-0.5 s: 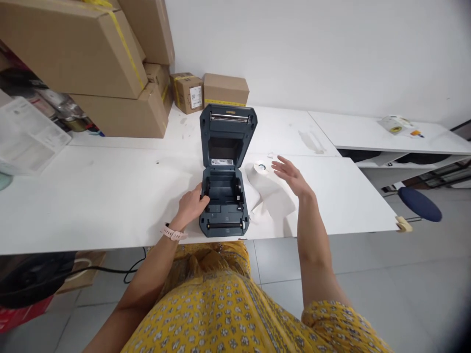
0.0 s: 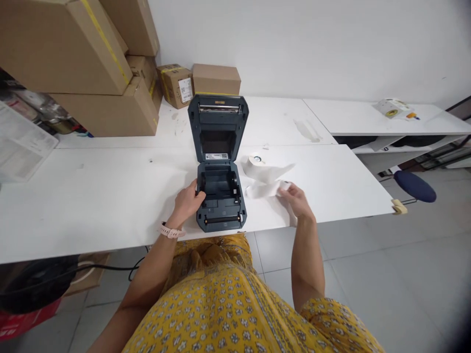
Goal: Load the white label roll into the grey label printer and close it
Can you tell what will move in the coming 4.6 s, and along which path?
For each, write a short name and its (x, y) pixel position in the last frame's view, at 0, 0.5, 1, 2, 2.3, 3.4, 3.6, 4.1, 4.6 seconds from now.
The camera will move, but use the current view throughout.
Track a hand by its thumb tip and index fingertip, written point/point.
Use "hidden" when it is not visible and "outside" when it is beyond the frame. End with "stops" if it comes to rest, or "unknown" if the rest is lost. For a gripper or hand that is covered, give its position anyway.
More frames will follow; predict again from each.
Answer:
thin white paper roll: (284, 186) (260, 228) (216, 193) (215, 195) (215, 195) (219, 197) stops
left hand: (200, 193)/(202, 182) (200, 193)/(202, 180) (201, 193)/(202, 180) (206, 189)/(204, 178) (207, 188)/(207, 177) (221, 205)/(225, 197) (221, 205)/(225, 196) (223, 209)/(226, 195) (224, 210)/(226, 193)
right hand: (283, 190)/(281, 187) (243, 221)/(223, 209) (214, 197)/(207, 190) (216, 203)/(209, 194) (217, 207)/(208, 194) (221, 214)/(212, 193) (227, 201)/(222, 188) (226, 185)/(225, 173) (226, 186)/(224, 174)

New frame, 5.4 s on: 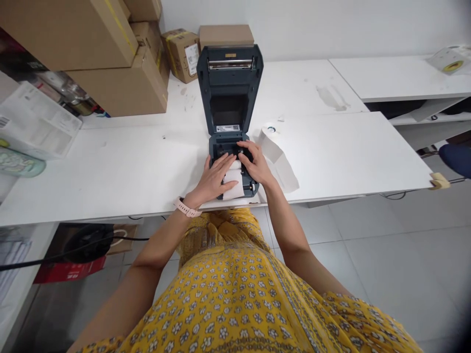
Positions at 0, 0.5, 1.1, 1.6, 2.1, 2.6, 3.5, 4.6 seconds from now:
grey label printer: (230, 137) (230, 137) (234, 157) (234, 165) (234, 165) (233, 165) (232, 161) (231, 140)
left hand: (237, 181)/(237, 157) (239, 197)/(222, 158) (194, 183)/(190, 162) (221, 179)/(209, 164) (221, 190)/(208, 173) (243, 199)/(249, 210) (201, 177)/(203, 163) (220, 162)/(212, 145)
right hand: (239, 154)/(236, 144) (277, 103)/(273, 87) (264, 152)/(249, 138) (249, 179)/(258, 159) (249, 179)/(258, 159) (250, 178)/(254, 159) (249, 176)/(241, 166) (233, 147)/(224, 150)

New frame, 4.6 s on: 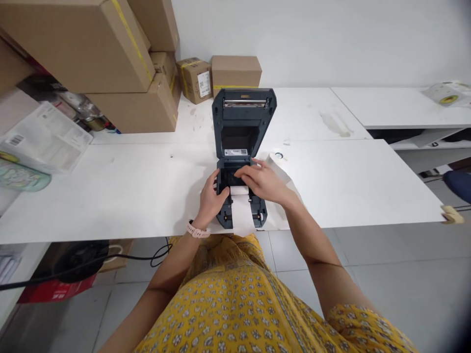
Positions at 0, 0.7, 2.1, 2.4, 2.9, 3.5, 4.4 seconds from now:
large white label roll: (277, 159) (277, 159) hidden (237, 185) (237, 183) stops
thin white paper roll: (239, 190) (381, 202) hidden (304, 187) stops
right hand: (243, 177)/(233, 177) (389, 192)/(326, 170) unknown

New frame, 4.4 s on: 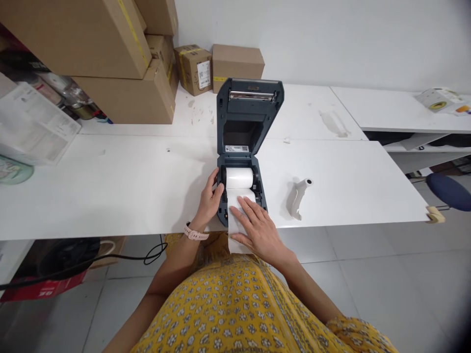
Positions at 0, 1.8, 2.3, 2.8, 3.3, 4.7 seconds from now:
grey label printer: (241, 161) (244, 188) (244, 188) (243, 190) (242, 189) (243, 163)
left hand: (224, 181)/(219, 167) (228, 207)/(215, 185) (226, 216)/(214, 194) (248, 247)/(248, 246) (216, 222)/(216, 226) (222, 183)/(215, 170)
right hand: (231, 236)/(230, 206) (259, 207)/(268, 185) (259, 210)/(268, 187) (260, 210)/(267, 188) (243, 213)/(240, 202) (273, 99)/(291, 63)

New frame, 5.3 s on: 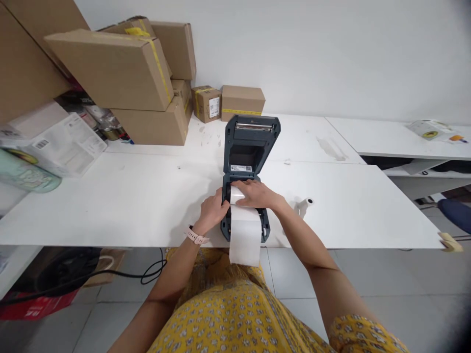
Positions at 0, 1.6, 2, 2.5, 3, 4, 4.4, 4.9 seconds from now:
large white label roll: (241, 194) (277, 186) stops
thin white paper roll: (305, 204) (332, 198) (244, 198) (241, 205) (240, 204) (244, 203) stops
left hand: (224, 200)/(224, 189) (225, 200)/(223, 188) (226, 200)/(225, 189) (228, 200)/(224, 186) (230, 199)/(224, 185) (244, 221)/(252, 214) (243, 223)/(251, 218) (244, 228)/(251, 221)
right hand: (237, 202)/(232, 186) (327, 197)/(302, 192) (239, 201)/(235, 192) (238, 208)/(238, 206) (239, 221)/(237, 213) (247, 239)/(240, 231) (257, 205)/(262, 191) (257, 205)/(259, 189)

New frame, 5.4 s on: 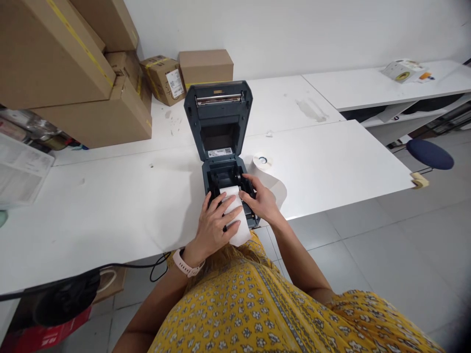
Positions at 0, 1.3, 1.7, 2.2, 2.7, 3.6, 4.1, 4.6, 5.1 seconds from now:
grey label printer: (224, 163) (224, 163) (224, 163) (231, 186) (232, 192) (231, 194) (229, 192) (231, 182) (226, 170)
thin white paper roll: (230, 192) (230, 193) (225, 206) stops
left hand: (238, 219)/(242, 209) (255, 243)/(247, 211) (224, 255)/(231, 262) (179, 229)/(183, 210) (224, 211)/(211, 191) (252, 233)/(254, 239) (221, 239)/(221, 257) (189, 200)/(195, 176) (216, 193)/(203, 175)
right hand: (241, 192)/(242, 177) (239, 192)/(242, 179) (267, 112)/(265, 85) (262, 190)/(247, 180) (251, 212)/(255, 188) (260, 221)/(247, 204) (235, 215)/(232, 208) (268, 212)/(265, 168) (232, 120)/(234, 76)

